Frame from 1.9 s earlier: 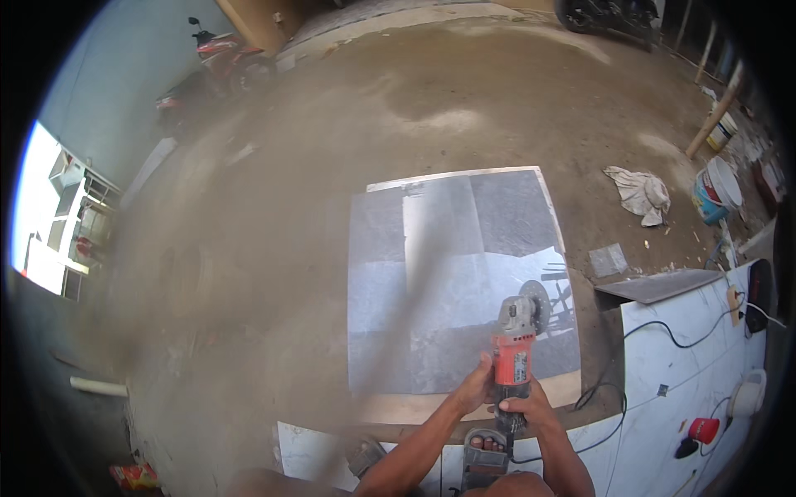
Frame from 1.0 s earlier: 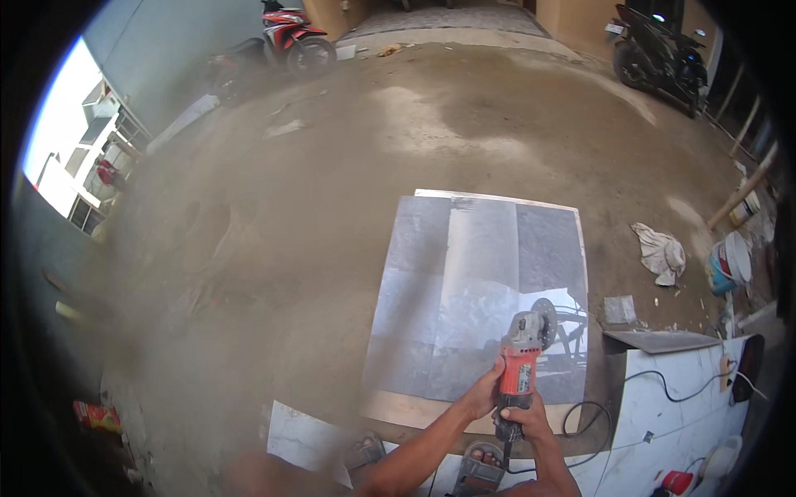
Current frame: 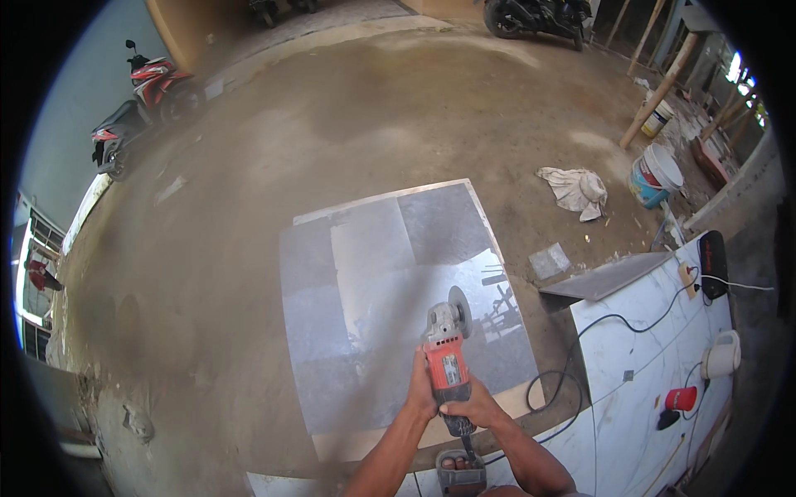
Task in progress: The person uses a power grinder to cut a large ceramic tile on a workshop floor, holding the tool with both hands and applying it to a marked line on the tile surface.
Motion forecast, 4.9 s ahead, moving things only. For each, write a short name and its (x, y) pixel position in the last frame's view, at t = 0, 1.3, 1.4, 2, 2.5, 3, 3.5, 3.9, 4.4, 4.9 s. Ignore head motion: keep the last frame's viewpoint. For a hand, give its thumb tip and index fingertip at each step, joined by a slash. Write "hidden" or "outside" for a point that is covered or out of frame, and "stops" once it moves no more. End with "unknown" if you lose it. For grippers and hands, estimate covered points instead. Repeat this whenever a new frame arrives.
red and black angle grinder: (448, 365) (385, 217) (384, 216) (384, 214) (384, 214) (385, 214) (384, 215) (384, 218) (387, 222) (388, 225)
left hand: (412, 346)/(453, 345) (407, 374)/(390, 324) stops
right hand: (441, 406)/(445, 370) (379, 241)/(382, 238) (378, 238)/(380, 236) (378, 236)/(382, 236) (378, 236)/(382, 238) (378, 235)/(381, 236) (379, 237)/(382, 240) (379, 240)/(383, 243) (380, 244)/(384, 243) (381, 248)/(384, 248)

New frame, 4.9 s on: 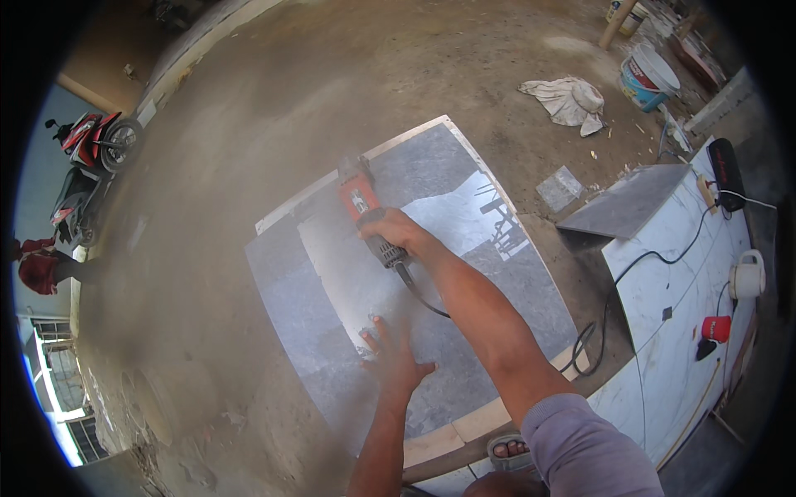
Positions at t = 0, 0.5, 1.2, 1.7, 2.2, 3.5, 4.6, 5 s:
red and black angle grinder: (362, 203) (364, 207) (371, 217) (372, 224) (376, 230) (389, 252) (396, 263) (397, 267)
right hand: (363, 235)/(366, 230) (366, 241)/(371, 237) (372, 252)/(377, 248) (375, 260)/(379, 253) (381, 267)/(383, 258) (393, 291)/(393, 278) (400, 301)/(402, 287) (403, 303)/(404, 295)

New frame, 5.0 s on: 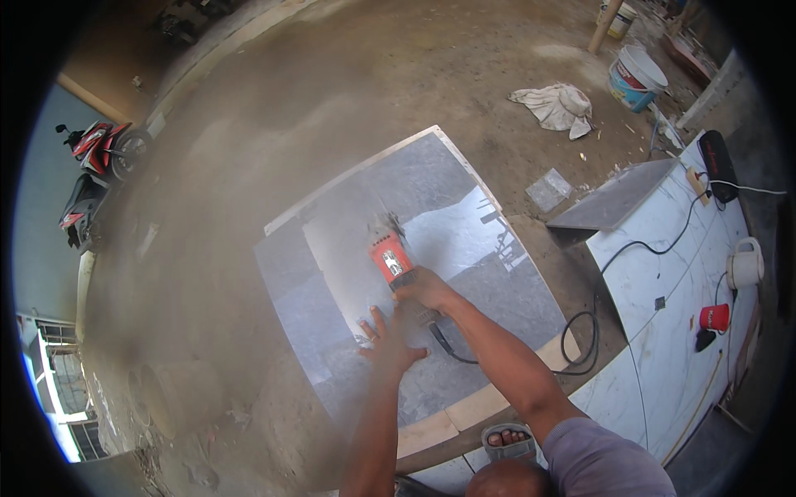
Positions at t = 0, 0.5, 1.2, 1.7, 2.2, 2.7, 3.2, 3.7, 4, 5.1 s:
red and black angle grinder: (392, 262) (394, 265) (398, 271) (398, 275) (403, 281) (406, 287) (410, 293) (415, 300) (418, 302) (424, 310)
right hand: (397, 294)/(398, 288) (399, 300)/(402, 292) (403, 307)/(404, 298) (405, 310)/(403, 303) (409, 317)/(408, 301) (413, 324)/(414, 305) (416, 331)/(418, 311) (420, 338)/(422, 318) (422, 341)/(422, 322) (430, 349)/(431, 329)

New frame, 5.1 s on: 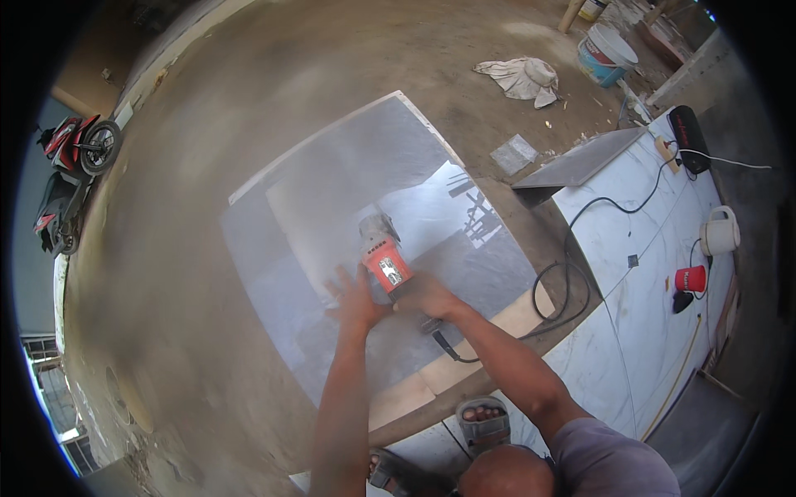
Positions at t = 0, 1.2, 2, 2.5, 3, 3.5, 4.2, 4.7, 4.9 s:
red and black angle grinder: (389, 268) (397, 293) (407, 305) (414, 313) (418, 317) (425, 327) (433, 341) (439, 349) (441, 351)
right hand: (398, 307)/(398, 288) (409, 334)/(404, 308) unknown

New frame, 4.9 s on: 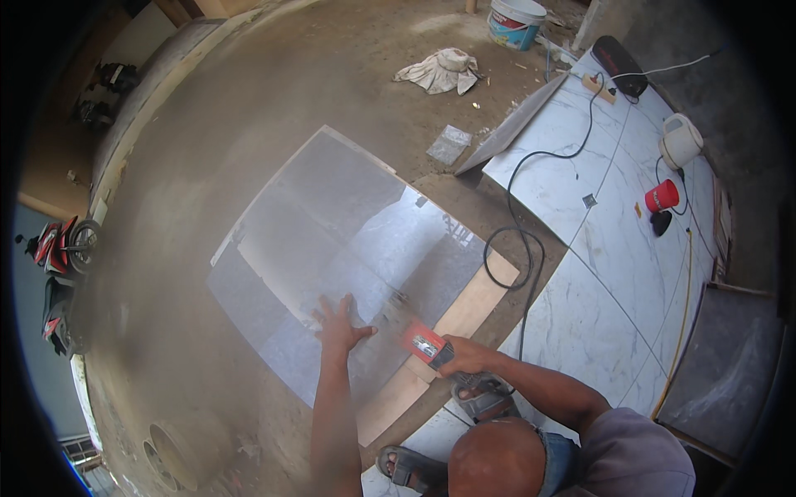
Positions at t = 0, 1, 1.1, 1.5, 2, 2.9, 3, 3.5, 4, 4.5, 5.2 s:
red and black angle grinder: (423, 342) (438, 352) (439, 353) (446, 356) (453, 361) (496, 315) (498, 296) (488, 286) (484, 280) (472, 277) (382, 244)
right hand: (440, 374)/(438, 350) (454, 385)/(452, 361) (455, 385)/(454, 362) (464, 390)/(459, 371) (471, 394)/(458, 377) (507, 359)/(499, 335) (509, 338)/(500, 310) (498, 328)/(492, 311) (495, 324)/(488, 302) (483, 317)/(477, 298) (398, 278)/(392, 256)

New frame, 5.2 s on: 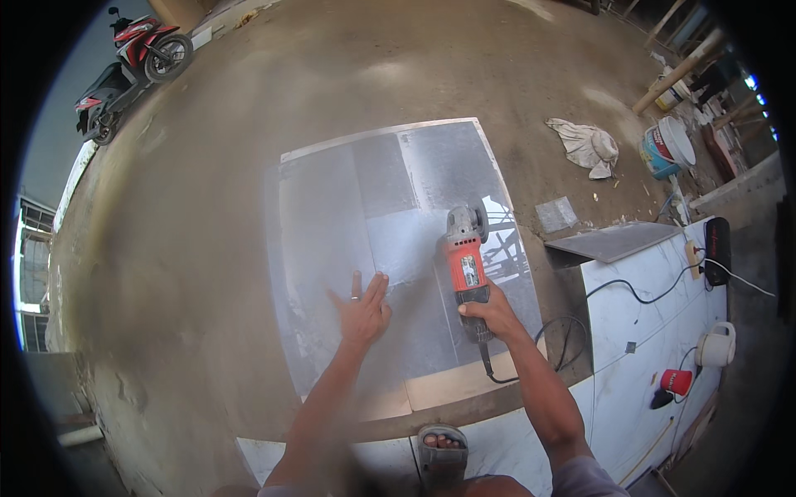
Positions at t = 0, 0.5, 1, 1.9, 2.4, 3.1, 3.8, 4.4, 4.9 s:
red and black angle grinder: (466, 267) (400, 173) (381, 150) (383, 147) (383, 144) (385, 155) (383, 144) stops
left hand: (381, 306)/(382, 277) (398, 332)/(382, 282) stops
right hand: (461, 308)/(464, 282) (395, 204)/(400, 197) (374, 175)/(380, 174) (377, 173)/(381, 173) (377, 168)/(381, 171) (379, 180)/(383, 181) (376, 166)/(380, 170) stops

